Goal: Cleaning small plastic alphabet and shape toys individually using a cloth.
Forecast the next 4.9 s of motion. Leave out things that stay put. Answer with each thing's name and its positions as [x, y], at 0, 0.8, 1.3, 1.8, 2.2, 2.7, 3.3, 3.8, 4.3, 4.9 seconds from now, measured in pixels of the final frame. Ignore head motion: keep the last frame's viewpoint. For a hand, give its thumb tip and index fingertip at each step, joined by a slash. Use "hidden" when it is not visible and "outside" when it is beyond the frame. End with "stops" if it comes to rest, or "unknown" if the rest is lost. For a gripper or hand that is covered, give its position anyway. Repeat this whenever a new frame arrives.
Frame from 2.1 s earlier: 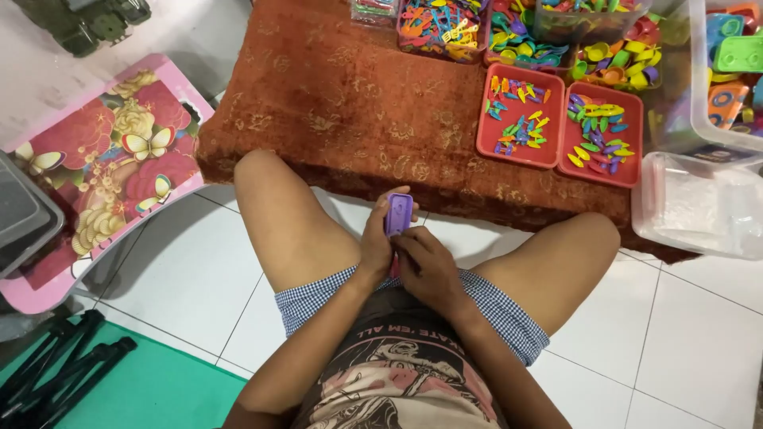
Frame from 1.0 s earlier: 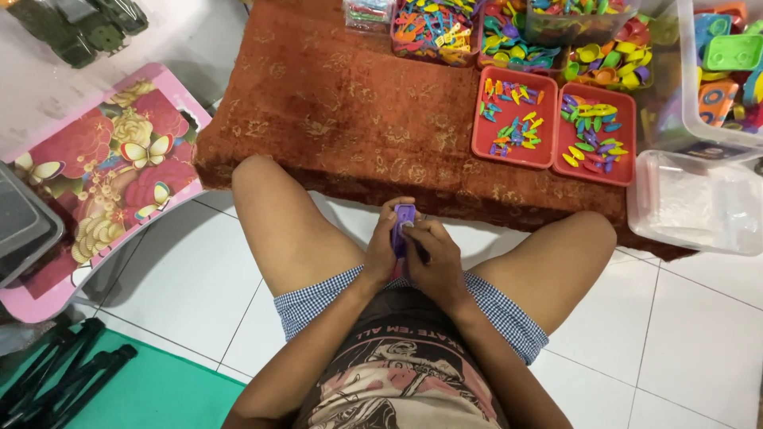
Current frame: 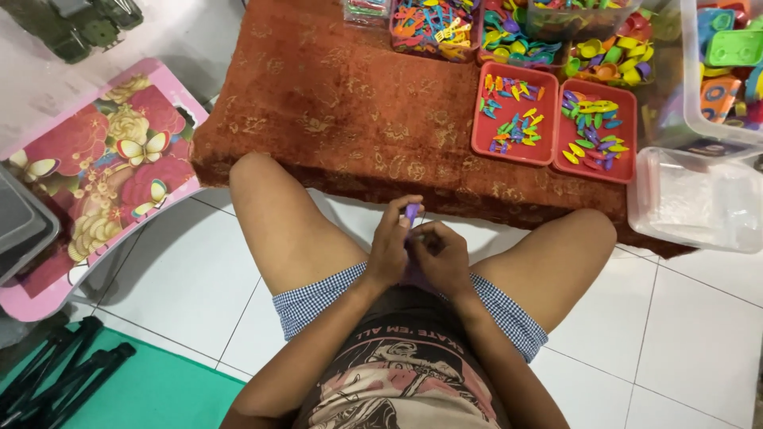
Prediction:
purple toy stove: [411, 216] [409, 220] [413, 237] [431, 151] [402, 124] stops
purple and grey cloth: [415, 269] [423, 260] [434, 225] [478, 187] [514, 109] [474, 138] [465, 129] [455, 116] [468, 137] [437, 160]
orange toy pot: hidden hidden hidden hidden hidden hidden [608, 77] [481, 110] [495, 117] [438, 194]
left hand: [406, 219]/[421, 198] [403, 219]/[418, 199] [410, 217]/[428, 209] [443, 156]/[433, 124] [456, 128]/[450, 103] [476, 130]/[473, 140] [472, 120]/[468, 126] [476, 113]/[454, 121] [455, 129]/[457, 135] [419, 140]/[436, 146]
right hand: [411, 240]/[411, 235] [420, 232]/[421, 230] [419, 213]/[418, 213] [497, 173]/[501, 161] [543, 89]/[545, 79] [534, 62]/[527, 51] [622, 74]/[622, 76] [486, 104]/[480, 98] [499, 117]/[501, 109] [443, 188]/[441, 186]

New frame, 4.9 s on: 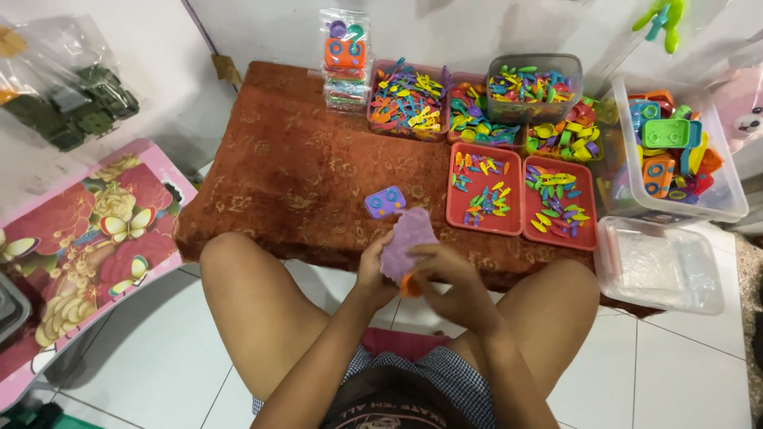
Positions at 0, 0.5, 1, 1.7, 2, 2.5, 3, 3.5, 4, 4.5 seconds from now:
purple and grey cloth: [409, 244] [409, 285] [407, 299] [385, 311] [404, 307] [394, 311] [403, 313] [407, 305] [398, 303] [393, 315]
orange toy pot: [410, 285] [412, 274] [392, 304] hidden hidden hidden hidden hidden hidden hidden
left hand: [391, 227]/[407, 230] [391, 262]/[402, 259] [376, 289]/[383, 287] [376, 286]/[388, 301] [398, 305]/[402, 293] [392, 295]/[391, 291] [401, 297]/[402, 297] [403, 298]/[409, 292] [394, 294]/[401, 287] [396, 300]/[400, 296]
right hand: [414, 277]/[413, 277] [465, 269]/[456, 271] [420, 308]/[420, 312] [395, 323]/[397, 324] [411, 309]/[407, 317] [402, 313]/[399, 303] [411, 309]/[406, 301] [412, 305]/[408, 294] [399, 314]/[397, 307] [409, 299]/[400, 306]

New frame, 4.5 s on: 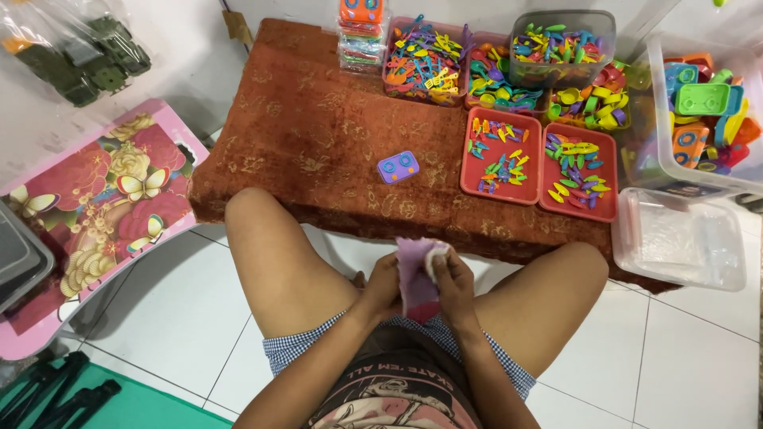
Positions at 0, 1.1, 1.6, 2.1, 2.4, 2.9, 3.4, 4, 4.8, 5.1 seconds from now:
right hand: [435, 256]/[426, 263] [436, 256]/[428, 264] [442, 257]/[437, 270] [422, 268]/[422, 265] [437, 264]/[431, 258] [429, 268]/[426, 264] [431, 262]/[428, 267] [422, 271]/[415, 264] [423, 262]/[422, 268] [428, 270]/[425, 273]

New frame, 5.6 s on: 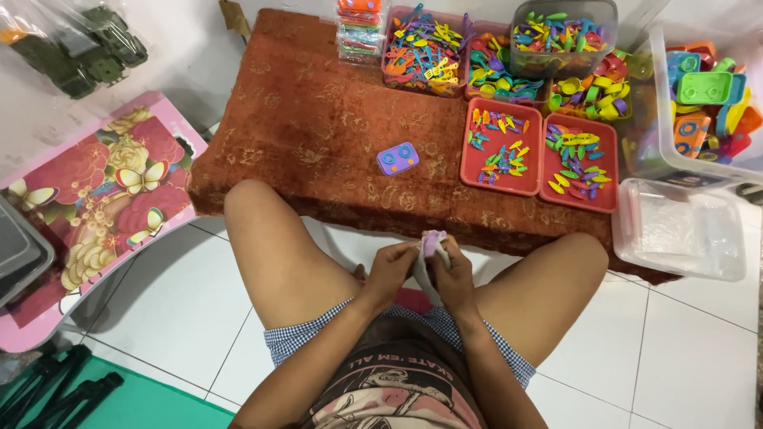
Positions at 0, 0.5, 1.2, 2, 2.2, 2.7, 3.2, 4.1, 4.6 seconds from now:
purple and grey cloth: [429, 260] [424, 259] [432, 264] [462, 239] [470, 246] [449, 192] [412, 193] [429, 198] [433, 202]
orange toy pot: hidden [425, 241] [427, 237] [435, 199] [438, 172] [429, 167] stops
teal toy pan: hidden hidden hidden hidden hidden hidden hidden [513, 81] [437, 184]
left hand: [420, 247]/[428, 245] [415, 242]/[420, 243] [429, 246]/[429, 224] [440, 210]/[436, 178] [441, 182]/[440, 171] [435, 174]/[450, 173] [422, 176]/[432, 172] [428, 185]/[433, 179] [427, 194]/[428, 188]
right hand: [428, 252]/[426, 263] [432, 255]/[425, 255] [441, 248]/[435, 259] [490, 228]/[478, 214] [506, 235]/[493, 224] [500, 177]/[487, 164] [510, 99]/[508, 95] [513, 81]/[514, 78] [486, 173]/[486, 164]

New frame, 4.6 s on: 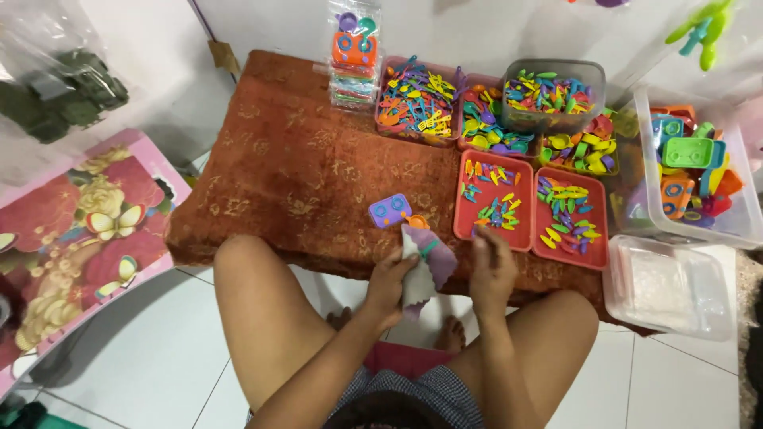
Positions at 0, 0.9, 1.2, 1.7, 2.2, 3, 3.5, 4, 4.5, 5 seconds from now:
purple and grey cloth: [424, 267] [424, 298] [425, 303] [423, 309] [417, 312] [420, 311] [421, 316] [421, 313] stops
left hand: [418, 259]/[418, 251] [409, 308]/[410, 300] [418, 318]/[420, 308] [413, 313]/[416, 308] [412, 305]/[413, 320] [410, 313]/[415, 297] [410, 313]/[419, 300] [404, 314]/[418, 302] stops
right hand: [478, 241]/[477, 230] [417, 313]/[424, 327] [424, 308]/[430, 326] [433, 304]/[428, 316] [427, 302]/[423, 321] [421, 314]/[425, 315] [427, 311]/[424, 319] [420, 311]/[422, 310] stops

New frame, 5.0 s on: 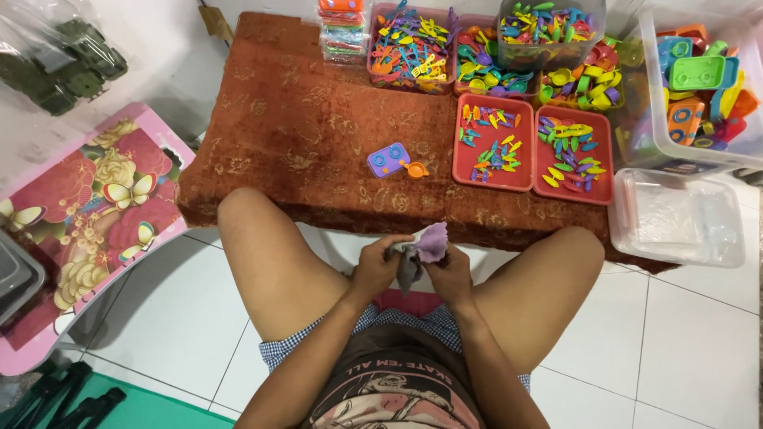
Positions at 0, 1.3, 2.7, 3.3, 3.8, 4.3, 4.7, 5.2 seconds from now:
purple and grey cloth: [421, 250] [417, 253] [417, 254] [412, 207] [362, 156] [346, 151] [345, 151] [338, 156]
teal toy pan: hidden hidden [405, 248] [407, 185] [409, 141] [403, 142] [403, 142] hidden
blue toy utensil piece: hidden hidden hidden hidden hidden hidden [442, 31] [330, 123]
left hand: [398, 254]/[413, 240] [395, 257]/[413, 237] [392, 255]/[409, 238] [402, 204]/[409, 192] [334, 150]/[351, 140] [332, 147]/[346, 140] stops
right hand: [415, 256]/[420, 252] [414, 253]/[417, 250] [420, 253]/[419, 256] [416, 230]/[421, 211] [426, 157]/[425, 150] [417, 82]/[422, 78] [447, 41]/[450, 39] [344, 129]/[340, 129]

